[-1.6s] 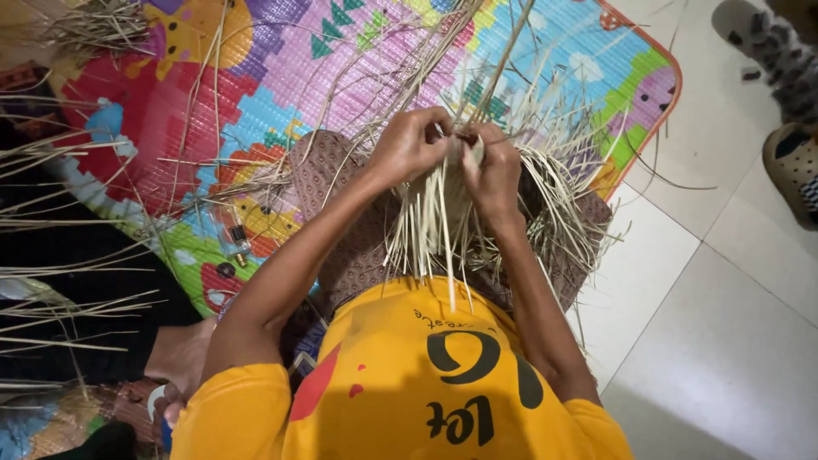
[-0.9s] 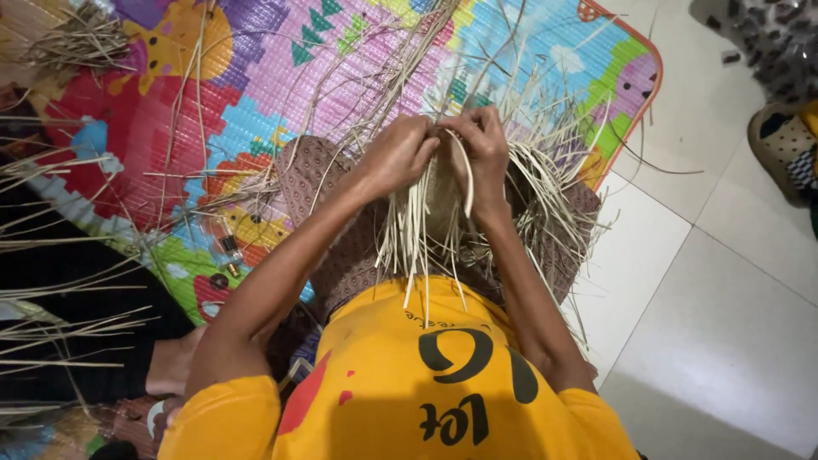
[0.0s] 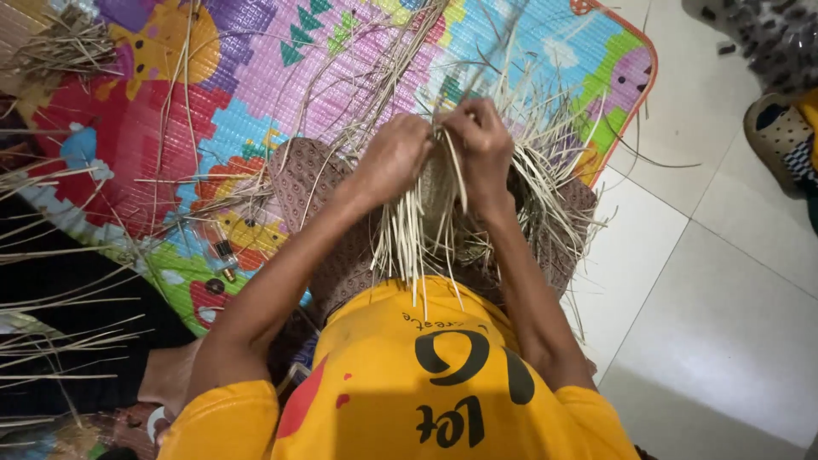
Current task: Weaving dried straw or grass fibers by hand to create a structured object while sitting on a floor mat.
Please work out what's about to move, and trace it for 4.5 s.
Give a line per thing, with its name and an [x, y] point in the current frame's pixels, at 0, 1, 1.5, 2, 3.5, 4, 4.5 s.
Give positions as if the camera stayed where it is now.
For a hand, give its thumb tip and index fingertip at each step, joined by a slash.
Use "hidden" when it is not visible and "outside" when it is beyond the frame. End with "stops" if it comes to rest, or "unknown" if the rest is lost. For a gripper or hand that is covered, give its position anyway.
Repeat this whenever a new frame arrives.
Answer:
partly woven straw basket: [460, 194] [519, 224] stops
left hand: [426, 142]/[425, 138] [619, 370]/[794, 12] [666, 327]/[809, 79] [708, 243]/[741, 61] unknown
right hand: [436, 117]/[438, 122] [698, 375]/outside [728, 372]/outside outside [690, 276]/[692, 252] [511, 298]/[515, 279] [529, 354]/[514, 350]

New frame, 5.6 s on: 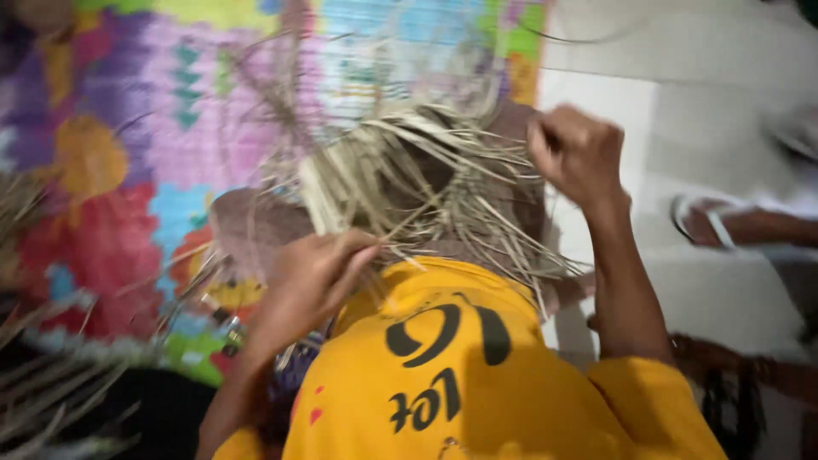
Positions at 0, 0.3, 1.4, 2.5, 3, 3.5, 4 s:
partly woven straw basket: [396, 179] [396, 179] [389, 173] [372, 189] [388, 176] stops
long thin straw strand: [409, 222] [352, 244] hidden [339, 150] [370, 128] [348, 141] [325, 156]
left hand: [372, 257]/[371, 243] [280, 297]/[295, 289] [337, 139]/[309, 135] [324, 166]/[324, 154] [250, 163]/[251, 165] [287, 181]/[285, 171] [260, 156]/[263, 150]
right hand: [538, 127]/[534, 132] [616, 99]/[610, 98] [553, 190]/[526, 144] [351, 156]/[350, 152] [495, 100]/[491, 94] [487, 91]/[483, 61] [392, 155]/[392, 160]

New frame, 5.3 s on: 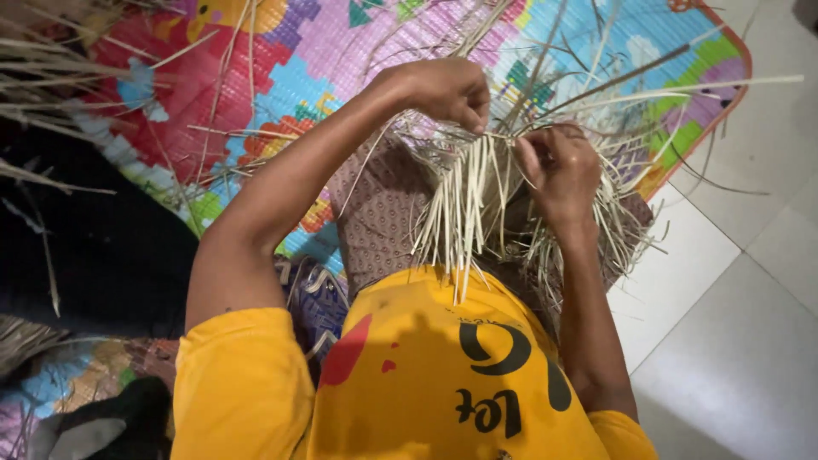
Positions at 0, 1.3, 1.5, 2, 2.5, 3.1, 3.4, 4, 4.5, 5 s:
long thin straw strand: [501, 135] [481, 130] [459, 124] hidden hidden hidden hidden hidden hidden hidden
left hand: [476, 131]/[462, 134] [449, 128]/[446, 129] [415, 116]/[400, 113] [446, 103]/[447, 107] [484, 132]/[482, 123] [478, 127]/[476, 126] [476, 128]/[474, 124] [479, 133]/[470, 129] [477, 139]/[469, 135] [481, 142]/[477, 138]
right hand: [523, 143]/[530, 145] [509, 131]/[517, 136] [512, 133]/[515, 136] [509, 137]/[512, 140] [505, 141]/[508, 139] [573, 158]/[574, 163] [496, 184]/[493, 175] [486, 182]/[486, 164] [483, 184]/[489, 162] [488, 175]/[487, 156]

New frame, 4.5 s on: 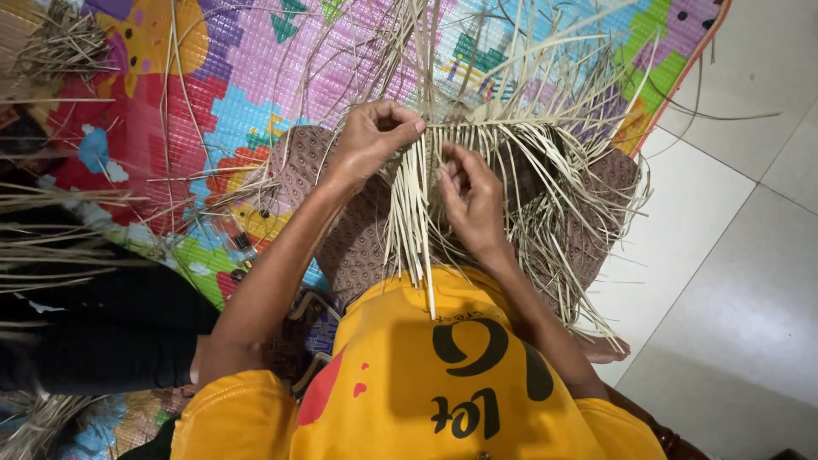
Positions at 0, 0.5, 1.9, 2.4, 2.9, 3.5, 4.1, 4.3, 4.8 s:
left hand: [422, 128]/[415, 125] [425, 131]/[422, 127] [421, 124]/[415, 121] [422, 125]/[417, 122] [421, 129]/[421, 127] [421, 128]/[421, 123] [422, 126]/[423, 122] [423, 123]/[422, 123] [434, 133]/[432, 129]
right hand: [443, 171]/[443, 148] [443, 163]/[439, 142] [450, 208]/[444, 197] [446, 167]/[442, 151] [439, 130]/[441, 120] [430, 126]/[430, 120] [430, 139]/[434, 135] [433, 141]/[434, 137] [446, 115]/[446, 97]

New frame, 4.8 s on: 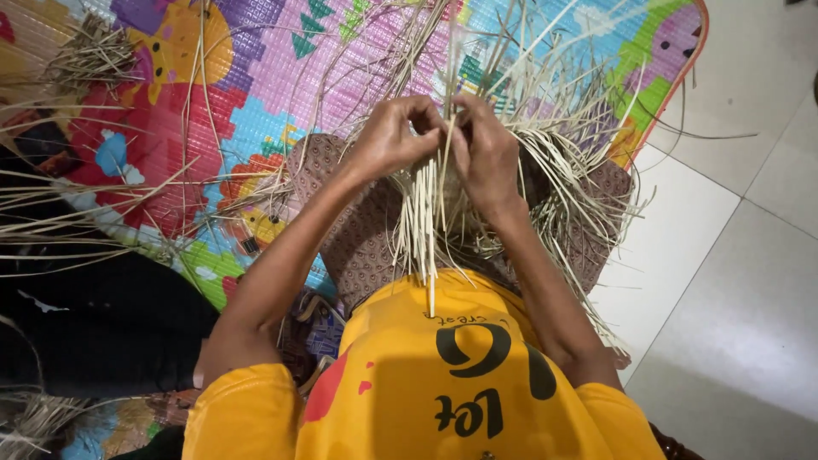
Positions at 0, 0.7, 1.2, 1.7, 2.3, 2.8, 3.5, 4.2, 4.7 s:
partly woven straw basket: [473, 183] [474, 182] [476, 182] [476, 182] [477, 181] [474, 182] [474, 180] [485, 181] [490, 178]
left hand: [439, 140]/[438, 136] [433, 136]/[438, 129] [434, 131]/[435, 132] [439, 139]/[438, 137] [430, 122]/[432, 128] [437, 129]/[435, 124] stops
right hand: [450, 124]/[451, 107] [443, 128]/[441, 121] [445, 144]/[443, 140] [457, 118]/[449, 115] [424, 175]/[449, 107] [447, 134]/[451, 122] [455, 106]/[449, 103] [474, 164]/[486, 162] [460, 203]/[473, 206]

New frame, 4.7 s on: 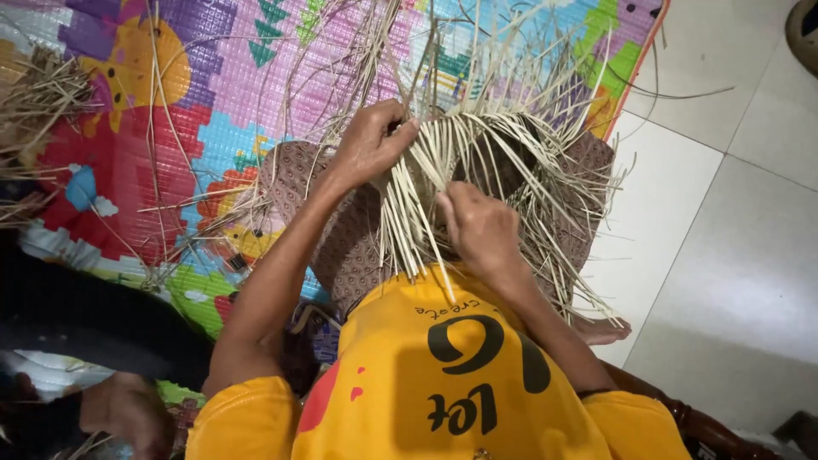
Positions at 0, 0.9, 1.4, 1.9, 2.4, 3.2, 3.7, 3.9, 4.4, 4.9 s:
partly woven straw basket: [465, 169] [466, 173] [469, 173] [464, 173] [460, 173] [470, 176] [482, 180] [479, 174] [469, 173] [454, 174]
short straw strand: hidden [473, 233] [502, 193] [535, 168] [662, 137] hidden hidden hidden hidden hidden
left hand: [413, 128]/[401, 134] [416, 127]/[408, 136] [420, 130]/[406, 139] [419, 131]/[407, 139] [414, 131]/[412, 132] [433, 140]/[427, 132] [438, 136]/[425, 136] [443, 119]/[427, 147] [435, 116]/[424, 142] [443, 129]/[428, 112]
right hand: [438, 197]/[452, 198] [494, 233]/[490, 239] [536, 207]/[531, 209] [557, 182]/[563, 190] [694, 251]/[701, 262] [289, 210]/[265, 198] outside [646, 240]/[645, 241] [664, 150]/[664, 127] [442, 120]/[449, 108]

